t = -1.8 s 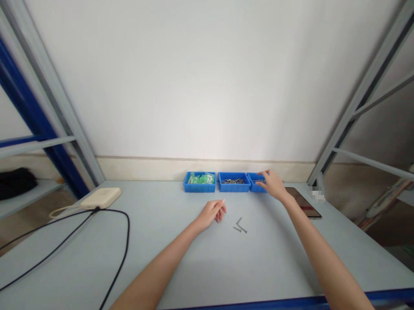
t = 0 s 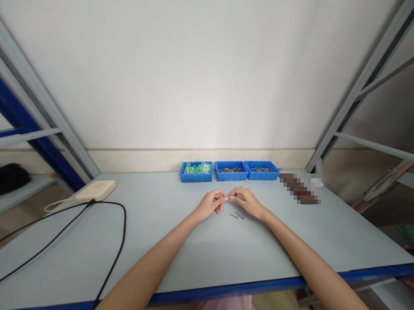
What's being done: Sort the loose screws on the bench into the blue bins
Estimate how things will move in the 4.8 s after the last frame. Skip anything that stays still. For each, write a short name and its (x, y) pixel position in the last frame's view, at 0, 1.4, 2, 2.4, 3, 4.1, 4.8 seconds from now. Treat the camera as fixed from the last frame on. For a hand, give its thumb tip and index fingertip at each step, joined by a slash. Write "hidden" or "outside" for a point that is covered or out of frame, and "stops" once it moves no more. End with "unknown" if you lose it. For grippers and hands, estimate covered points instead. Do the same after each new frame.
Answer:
long metal screw: (228, 197) (229, 201) (248, 170) hidden hidden hidden hidden
long metal screw: (239, 215) (239, 215) (239, 215) (239, 215) (230, 196) (225, 194) (242, 176)
left hand: (229, 198)/(226, 200) (227, 194)/(221, 207) (223, 190)/(220, 205) (222, 190)/(219, 205) (226, 196)/(222, 206) (225, 193)/(223, 198) (220, 188)/(221, 195)
right hand: (230, 197)/(229, 200) (230, 197)/(230, 209) (251, 168)/(248, 174) (252, 189)/(254, 188) (235, 195)/(233, 198) (227, 195)/(227, 196) (244, 174)/(243, 177)

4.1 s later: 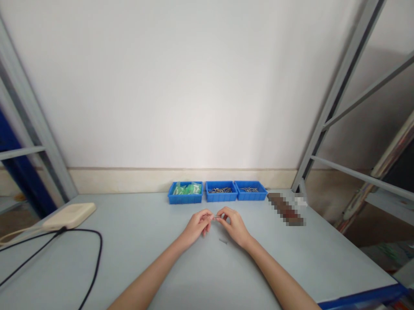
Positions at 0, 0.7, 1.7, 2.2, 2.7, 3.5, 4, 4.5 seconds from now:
long metal screw: (215, 217) (232, 197) hidden hidden hidden hidden hidden hidden
long metal screw: (223, 241) (223, 241) (223, 241) (215, 217) (214, 219) (213, 218) (214, 220) hidden
left hand: (215, 216)/(213, 222) (210, 211)/(211, 218) (213, 218)/(212, 225) (214, 217)/(213, 226) (214, 217)/(213, 226) (215, 219)/(213, 222) (215, 218)/(213, 224) (209, 210)/(211, 222)
right hand: (216, 218)/(216, 220) (234, 196)/(233, 199) (225, 243)/(225, 235) (216, 218)/(216, 219) (216, 218)/(215, 221) (215, 218)/(216, 220) (215, 219)/(217, 221) (247, 178)/(246, 180)

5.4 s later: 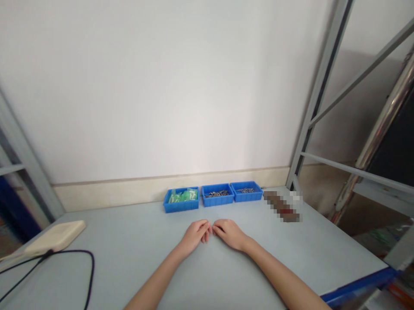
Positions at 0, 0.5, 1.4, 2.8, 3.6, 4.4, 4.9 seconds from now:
blue plastic bin: (246, 191) (246, 191) (243, 214) (213, 213) (210, 211) stops
batch of silver screws: (246, 190) (246, 190) hidden (215, 218) (212, 222) (213, 217) (218, 234)
left hand: (211, 222)/(211, 233) (212, 222)/(212, 234) (210, 217)/(216, 220) (201, 214)/(195, 200) (209, 219)/(198, 203) (213, 226)/(205, 209) (212, 227)/(205, 207)
right hand: (215, 227)/(216, 235) (252, 196)/(249, 188) (248, 218)/(247, 214) (231, 209)/(226, 205) (225, 220)/(221, 212) (229, 216)/(225, 207) (229, 216)/(225, 207)

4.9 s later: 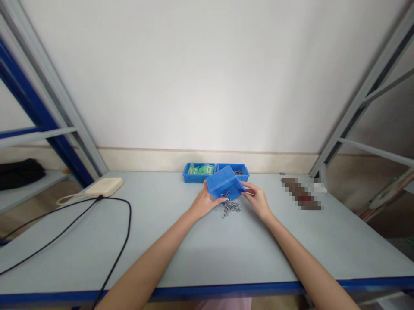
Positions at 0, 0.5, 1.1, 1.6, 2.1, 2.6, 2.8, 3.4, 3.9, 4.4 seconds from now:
blue plastic bin: (224, 184) (225, 185) (223, 179) (240, 177) (281, 170) (268, 173) stops
blue plastic bin: (240, 171) (240, 171) (240, 171) (240, 171) (240, 171) (240, 171) (240, 171) (240, 171) (225, 175) (225, 167)
batch of brass and dark screws: (239, 172) (239, 172) (239, 172) (239, 172) (239, 172) (239, 172) (239, 172) (239, 172) (227, 178) (223, 173)
left hand: (225, 199)/(220, 181) (225, 200)/(220, 185) (225, 193)/(217, 180) (214, 186)/(210, 174) (200, 175)/(201, 175) (202, 176)/(206, 184) (203, 177)/(207, 185) (207, 179)/(210, 187) (217, 186)/(219, 193) (212, 180)/(205, 170)
right hand: (242, 193)/(239, 184) (244, 190)/(241, 183) (241, 189)/(240, 180) (256, 183)/(256, 188) (295, 170)/(295, 176) unknown

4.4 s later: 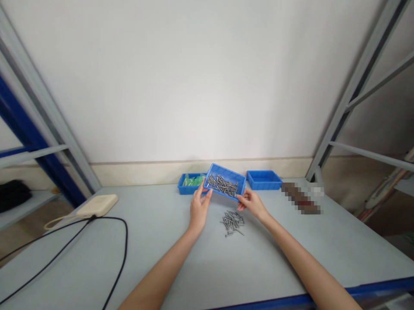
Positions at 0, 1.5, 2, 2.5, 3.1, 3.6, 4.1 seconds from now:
blue plastic bin: (224, 183) (228, 192) (230, 196) (226, 185) (221, 182) (235, 180) (233, 181)
batch of brass and dark screws: (223, 185) (236, 214) (234, 220) stops
left hand: (211, 191)/(204, 180) (218, 203)/(220, 189) (220, 209)/(224, 196) (215, 198)/(201, 186) (207, 190)/(202, 189) (189, 188)/(186, 184) (185, 188)/(178, 187)
right hand: (235, 196)/(240, 198) (236, 198)/(237, 199) (238, 197)/(236, 197) (236, 199)/(235, 188) (231, 194)/(226, 192) (245, 184)/(241, 181) (242, 186)/(240, 184)

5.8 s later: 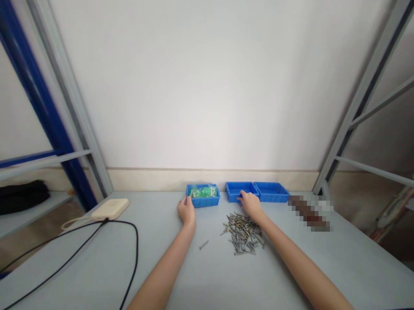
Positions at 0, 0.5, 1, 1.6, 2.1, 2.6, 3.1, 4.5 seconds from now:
blue plastic bin: (203, 195) (203, 193) (212, 190) (222, 197) (209, 189) (183, 191) (186, 194) (202, 193)
bunch of green plastic packets: (204, 191) (204, 191) (222, 209) (219, 230) (211, 231) stops
left hand: (188, 199)/(188, 194) (189, 195)/(188, 189) (206, 198)/(208, 188) (217, 213)/(225, 205) (204, 200)/(209, 191) (167, 191)/(165, 187) (173, 194)/(171, 196) (192, 193)/(187, 190)
right hand: (239, 199)/(241, 196) (235, 209)/(232, 202) (231, 216)/(229, 202) (231, 217)/(227, 207) (230, 222)/(227, 206) (229, 223)/(225, 211) (221, 207)/(217, 199) (216, 205)/(214, 207)

